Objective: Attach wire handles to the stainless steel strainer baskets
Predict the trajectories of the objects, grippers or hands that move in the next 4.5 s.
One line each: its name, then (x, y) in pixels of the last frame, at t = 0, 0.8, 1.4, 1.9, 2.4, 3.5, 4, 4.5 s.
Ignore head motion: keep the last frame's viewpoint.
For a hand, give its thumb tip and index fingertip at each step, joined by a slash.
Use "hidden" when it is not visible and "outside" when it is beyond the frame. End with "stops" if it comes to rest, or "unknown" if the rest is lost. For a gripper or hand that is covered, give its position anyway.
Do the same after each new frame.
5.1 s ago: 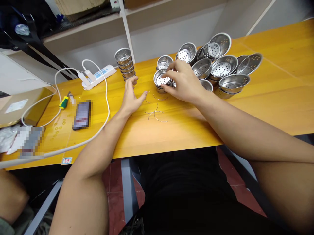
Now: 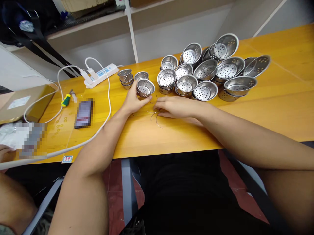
perforated steel strainer basket: (145, 88) (146, 89) (146, 90) (143, 86) (142, 86) (152, 91) (152, 93) (152, 95)
thin curved wire handle: (157, 117) (157, 118) (160, 122) (154, 113) (152, 100) (159, 85) (158, 87) (157, 95)
left hand: (154, 98)/(145, 83) (154, 99)/(146, 84) (153, 99)/(147, 84) (152, 96)/(142, 81) (149, 97)/(141, 79) (160, 103)/(151, 83) (165, 105)/(152, 86) (163, 108)/(155, 89)
right hand: (159, 113)/(156, 113) (163, 115)/(162, 115) (167, 121)/(165, 120) (164, 114)/(160, 114) (153, 104)/(155, 102) (161, 89)/(155, 88) (152, 91)/(153, 89) (158, 103)/(161, 97)

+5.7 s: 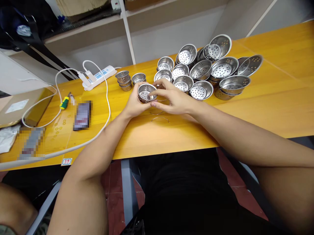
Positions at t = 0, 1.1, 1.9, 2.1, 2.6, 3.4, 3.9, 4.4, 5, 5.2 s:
perforated steel strainer basket: (147, 93) (180, 73) stops
perforated steel strainer basket: (138, 78) (138, 78) (140, 87) (139, 87) (136, 88) (135, 88) (133, 85) (137, 83) (145, 90) (148, 91)
thin curved wire handle: hidden (159, 100) (159, 100) (159, 100) (160, 101) (162, 104) (155, 102) (151, 87) (152, 82) (154, 84)
left hand: (155, 105)/(148, 84) (144, 94)/(138, 81) (144, 95)/(139, 91) (144, 95)/(135, 90) (143, 96)/(131, 81) (143, 95)/(130, 82) (144, 91)/(130, 78) (146, 94)/(132, 73) (155, 101)/(143, 81) (157, 106)/(146, 82)
right hand: (151, 106)/(147, 98) (183, 74)/(181, 71) (166, 81)/(159, 79) (161, 98)/(157, 100) (166, 104)/(165, 107) (169, 111)/(170, 111) (165, 105)/(161, 105) (155, 91)/(154, 90) (152, 87)/(152, 87) (152, 88)/(152, 87)

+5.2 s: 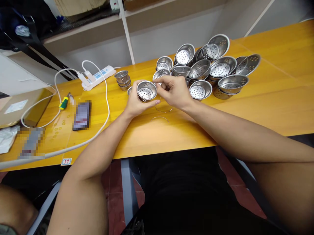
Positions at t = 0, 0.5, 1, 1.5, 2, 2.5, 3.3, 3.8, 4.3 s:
perforated steel strainer basket: (147, 91) (148, 92) (148, 92) (148, 92) (144, 90) (146, 91) (147, 85) (177, 53) (182, 66)
thin curved wire handle: (153, 84) (153, 87) (151, 92) (149, 94) (150, 89) (148, 92) hidden hidden hidden
left hand: (156, 106)/(145, 82) (158, 102)/(148, 85) (156, 102)/(148, 84) (156, 101)/(148, 85) (153, 99)/(144, 82) (153, 101)/(145, 82) (152, 100)/(145, 81) (148, 94)/(140, 78) (139, 100)/(129, 83)
right hand: (151, 87)/(151, 87) (149, 88)/(150, 87) (151, 97)/(156, 90) (147, 99)/(155, 93) (150, 96)/(152, 91) (152, 103)/(146, 98) (153, 96)/(148, 80) (176, 67)/(173, 65) (180, 70)/(179, 66)

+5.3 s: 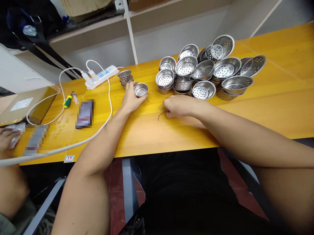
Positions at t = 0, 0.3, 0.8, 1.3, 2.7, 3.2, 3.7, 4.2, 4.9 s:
perforated steel strainer basket: (141, 90) (141, 90) (141, 87) (142, 88) (152, 93) (152, 92) (149, 89) (149, 88) (168, 60)
thin curved wire handle: (163, 109) (163, 108) (152, 98) (155, 85) (155, 92) (153, 94) (154, 88) (152, 89) hidden
left hand: (147, 97)/(137, 83) (147, 97)/(136, 82) (151, 94)/(138, 80) (154, 95)/(141, 79) (160, 104)/(155, 88) (160, 102)/(155, 87) (157, 98)/(149, 83) (157, 99)/(149, 80) (144, 88)/(134, 76)
right hand: (169, 114)/(169, 114) (167, 113)/(168, 113) (157, 100)/(156, 101) (157, 88)/(154, 86) (156, 100)/(158, 92) (152, 98)/(159, 93) (155, 96)/(155, 92) (156, 97)/(151, 94) (171, 65)/(169, 63)

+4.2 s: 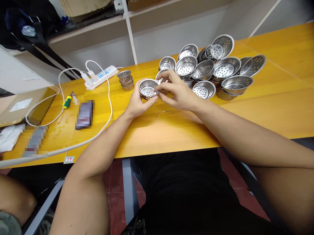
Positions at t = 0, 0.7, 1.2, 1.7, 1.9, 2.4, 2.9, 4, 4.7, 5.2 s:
perforated steel strainer basket: (149, 89) (167, 60) stops
perforated steel strainer basket: (125, 76) (125, 76) (123, 77) (127, 78) (128, 79) (129, 79) (135, 84) (145, 87) (150, 92) (150, 92)
thin curved wire handle: (160, 112) (160, 112) (160, 112) (160, 112) (160, 112) (160, 115) (152, 103) (159, 80) (155, 86) (154, 91)
left hand: (157, 99)/(148, 80) (144, 88)/(133, 76) (132, 90)/(122, 79) (133, 88)/(117, 74) (134, 89)/(120, 74) (134, 87)/(121, 77) (145, 90)/(128, 76) (158, 98)/(143, 78) (162, 100)/(152, 85) (160, 101)/(154, 86)
right hand: (156, 97)/(151, 95) (171, 65)/(168, 64) (173, 65)/(166, 63) (163, 110)/(160, 110) (170, 113)/(169, 116) (167, 115)/(168, 115) (157, 107)/(155, 106) (157, 83)/(157, 83) (150, 84)/(151, 87) (150, 93)/(158, 90)

